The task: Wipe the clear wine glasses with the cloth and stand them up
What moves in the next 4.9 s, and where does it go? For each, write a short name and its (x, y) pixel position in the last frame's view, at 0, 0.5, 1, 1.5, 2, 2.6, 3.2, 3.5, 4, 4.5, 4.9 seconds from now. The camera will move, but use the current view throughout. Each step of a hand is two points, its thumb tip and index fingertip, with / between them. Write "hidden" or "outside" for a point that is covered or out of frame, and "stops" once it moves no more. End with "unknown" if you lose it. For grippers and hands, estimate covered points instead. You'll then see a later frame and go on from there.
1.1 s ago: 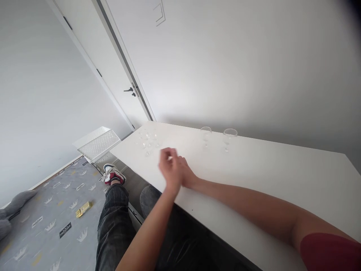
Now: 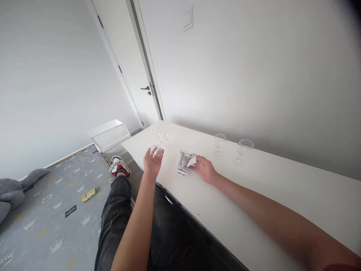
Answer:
light grey cloth: (185, 162) (183, 168) (187, 174) (183, 180) (190, 165) (184, 171) (189, 173) stops
clear wine glass: (155, 152) (163, 161) (175, 167) (159, 170) (154, 165) (173, 165) (178, 172) (182, 169) (182, 170) (183, 167) (185, 167)
left hand: (151, 148)/(156, 148) (173, 159)/(162, 153) (196, 181)/(176, 158) (167, 169)/(156, 158) (164, 162)/(150, 154) (178, 166)/(171, 155) (183, 167)/(176, 166) (182, 170)/(179, 165) unknown
right hand: (195, 156)/(190, 158) (188, 165)/(191, 162) (190, 168)/(190, 169) (185, 173)/(183, 174) (192, 162)/(193, 163) (188, 170)/(188, 166) (184, 172)/(184, 162) (186, 168)/(188, 160) (187, 167)/(190, 162) (187, 166)/(190, 161) (188, 164)/(191, 159)

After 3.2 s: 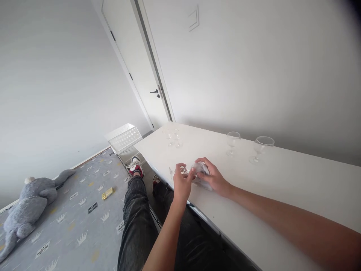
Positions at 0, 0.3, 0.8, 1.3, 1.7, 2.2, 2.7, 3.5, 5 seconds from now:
light grey cloth: (201, 173) (202, 172) (203, 175) (203, 174) (202, 173) (196, 180) (197, 186) (200, 174) (202, 177)
clear wine glass: (189, 172) (193, 169) (193, 170) (193, 167) (196, 167) (190, 178) (188, 181) (186, 171) (195, 177)
right hand: (196, 172)/(195, 161) (197, 168)/(199, 160) (198, 167)/(201, 162) (198, 165)/(201, 161) (199, 163)/(202, 159) (196, 177)/(192, 167) (195, 174)/(189, 170) (206, 163)/(202, 159) (202, 164)/(195, 173)

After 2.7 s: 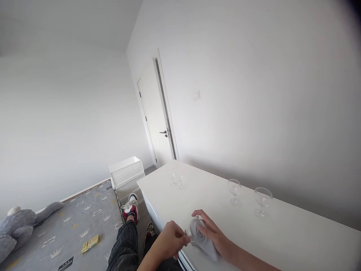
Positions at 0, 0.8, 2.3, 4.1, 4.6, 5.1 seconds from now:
light grey cloth: (202, 239) (205, 224) (207, 228) hidden (210, 229) (213, 227)
clear wine glass: (193, 232) (190, 218) (199, 225) (189, 187) (205, 202) (225, 218)
left hand: (192, 238)/(182, 249) (192, 223)/(184, 240) (203, 234)/(197, 250) (192, 187)/(186, 178) (211, 210)/(207, 193) (226, 225)/(230, 207)
right hand: (200, 223)/(194, 217) (211, 211)/(208, 205) (207, 211)/(200, 222) unknown

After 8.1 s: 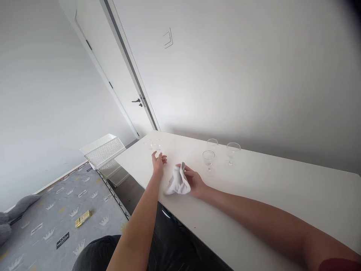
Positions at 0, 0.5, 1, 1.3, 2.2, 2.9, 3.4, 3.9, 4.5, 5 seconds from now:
light grey cloth: (178, 181) (180, 181) (185, 172) (172, 178) (177, 180) (180, 177) (180, 178) (179, 177) (180, 175) (178, 179)
clear wine glass: (159, 150) (159, 151) (159, 171) (165, 173) (169, 177) stops
left hand: (162, 153)/(158, 151) (162, 150)/(163, 151) (159, 170)/(157, 165) (167, 174)/(164, 168) (176, 178)/(172, 172) (175, 180)/(173, 172) (176, 178)/(175, 171) (170, 173)/(174, 171) stops
right hand: (181, 174)/(178, 166) (185, 168)/(179, 171) (189, 164)/(184, 160) (175, 181)/(176, 176) (177, 182)/(177, 165) (177, 177)/(176, 167) (179, 173)/(178, 166) (178, 175)/(177, 168) (177, 177)/(179, 169) (176, 179)/(175, 172)

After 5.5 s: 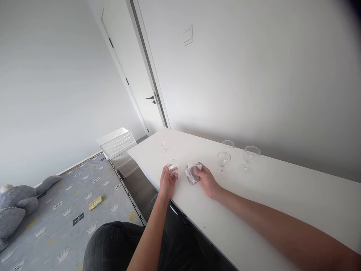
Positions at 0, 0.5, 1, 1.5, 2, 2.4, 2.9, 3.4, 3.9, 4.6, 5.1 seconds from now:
light grey cloth: (193, 174) (187, 173) (189, 176) (192, 178) (192, 181) (193, 176) (189, 182) (189, 174) (190, 187) (192, 178) (193, 190)
clear wine glass: (174, 168) (181, 175) (183, 175) (183, 177) (183, 178) (188, 172) (183, 186) (171, 170) (185, 185) (193, 171) (180, 173)
left hand: (168, 166)/(173, 166) (182, 173)/(181, 167) (188, 180)/(185, 166) (189, 184)/(186, 172) (189, 188)/(186, 178) (182, 180)/(185, 170) (181, 189)/(175, 194) (169, 174)/(165, 185) (181, 188)/(174, 196) (197, 187)/(196, 184) (179, 171)/(177, 168)
right hand: (194, 166)/(195, 169) (187, 178)/(185, 166) (192, 180)/(183, 174) (190, 172)/(187, 172) (188, 175)/(183, 172) (193, 170)/(191, 167) (187, 185)/(185, 181) (197, 165)/(192, 164) (186, 181)/(184, 184) (192, 172)/(189, 174) (190, 176)/(184, 182)

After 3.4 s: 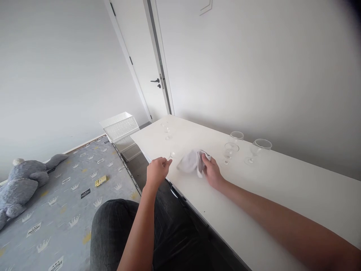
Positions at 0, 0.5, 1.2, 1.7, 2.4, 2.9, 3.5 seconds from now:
light grey cloth: (192, 163) (192, 175) (196, 166) (196, 178) (192, 182) (195, 191) (196, 196)
clear wine glass: (174, 157) (188, 173) (197, 159) (184, 160) (186, 163) (194, 168) (186, 160)
left hand: (172, 161)/(167, 170) (183, 175)/(176, 181) (200, 175)/(199, 172) (183, 159)/(181, 155) (188, 161)/(186, 153) (193, 172)/(197, 161) (184, 165)/(184, 147)
right hand: (202, 154)/(196, 153) (189, 168)/(187, 171) (196, 160)/(193, 162) (193, 164)/(187, 169) (188, 172)/(185, 174) (188, 175)/(186, 178) (194, 179)/(189, 190)

